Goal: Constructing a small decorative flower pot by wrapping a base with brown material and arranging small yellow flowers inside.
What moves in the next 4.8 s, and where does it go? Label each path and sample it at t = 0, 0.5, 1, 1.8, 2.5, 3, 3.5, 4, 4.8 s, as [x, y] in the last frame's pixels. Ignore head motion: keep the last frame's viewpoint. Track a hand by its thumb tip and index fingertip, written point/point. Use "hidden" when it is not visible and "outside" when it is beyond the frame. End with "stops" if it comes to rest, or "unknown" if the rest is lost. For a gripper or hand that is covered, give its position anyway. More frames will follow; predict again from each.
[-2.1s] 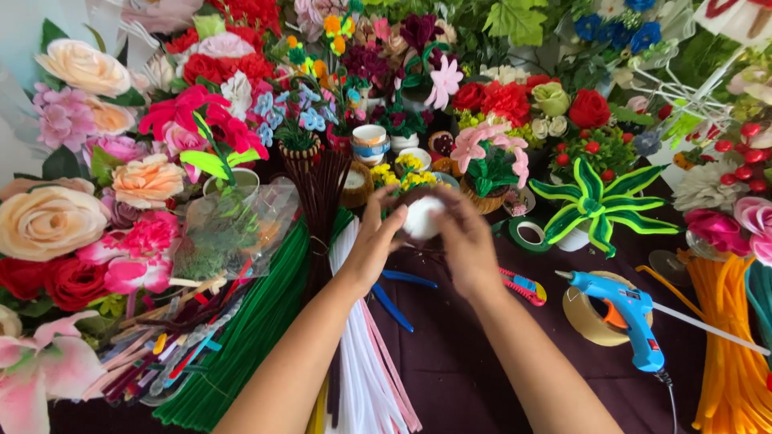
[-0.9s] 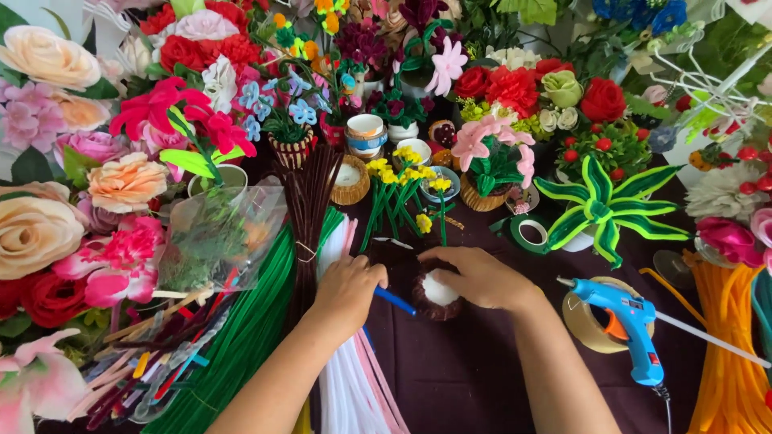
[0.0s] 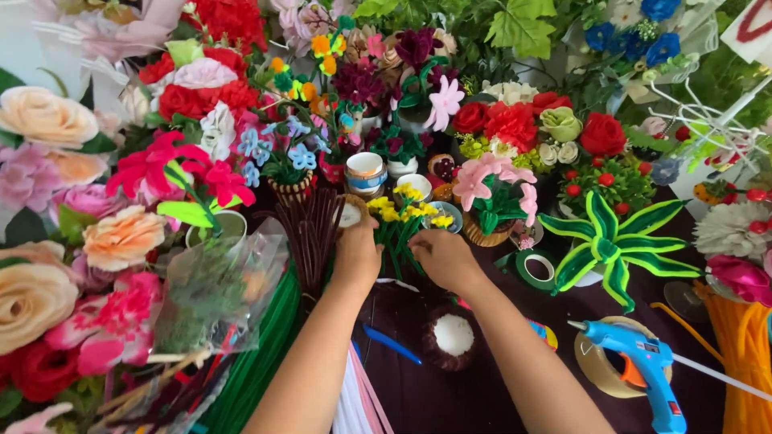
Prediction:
small yellow pipe-cleaner flower with green stem: hidden [444, 222] [426, 226] [451, 240] [426, 231] [426, 227] [427, 220] stops
left hand: [381, 238]/[371, 223] [374, 249]/[377, 235] [382, 246]/[385, 237] [434, 238]/[438, 222] [432, 242]/[429, 224] [429, 235]/[430, 222] [427, 227]/[429, 215] [424, 230]/[425, 216] [423, 227]/[420, 219]
right hand: [416, 249]/[410, 243] [399, 224]/[399, 226] [430, 227]/[426, 219] [448, 227]/[441, 226] [438, 236]/[434, 232] [440, 232]/[436, 230] [439, 233]/[436, 232] [437, 232]/[431, 239] [433, 232]/[429, 232]

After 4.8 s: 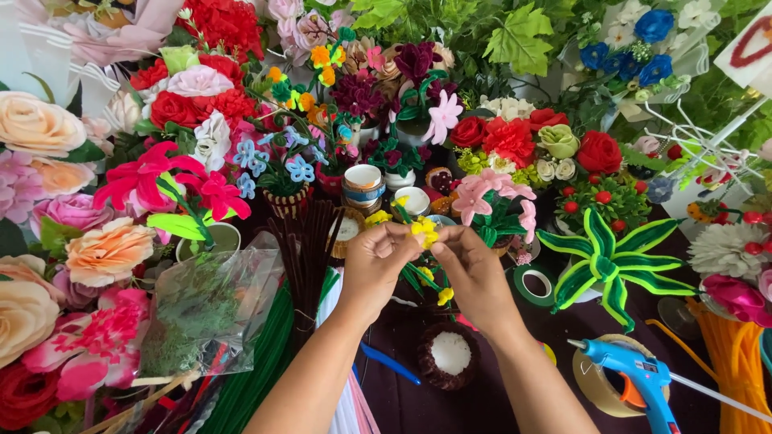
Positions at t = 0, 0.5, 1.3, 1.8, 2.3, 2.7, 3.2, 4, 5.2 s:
small yellow pipe-cleaner flower with green stem: [423, 231] [422, 235] [425, 240] [425, 236] [428, 237] [424, 235] [424, 239] [434, 255] [434, 290]
left hand: [424, 240]/[421, 233] [422, 247]/[421, 236] [427, 248]/[427, 236] [427, 244]/[425, 232] [426, 247]/[425, 234] [426, 248]/[422, 230] [425, 248]/[420, 236] [429, 251]/[439, 247] [418, 278]/[423, 289]
right hand: [435, 245]/[430, 246] [438, 241]/[427, 251] [440, 246]/[433, 255] [439, 244]/[433, 253] [440, 241]/[433, 249] [436, 242]/[431, 250] [436, 241]/[428, 251] [419, 267]/[424, 237] [417, 320]/[404, 280]

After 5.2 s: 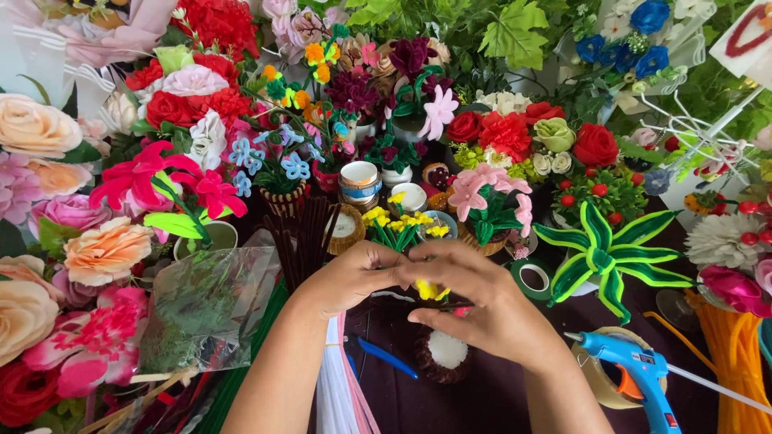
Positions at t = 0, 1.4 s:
small yellow pipe-cleaner flower with green stem: [429, 287] [440, 247]
left hand: [414, 275]/[419, 286] [428, 250]/[435, 245]
right hand: [412, 316]/[398, 277] [425, 271]/[442, 228]

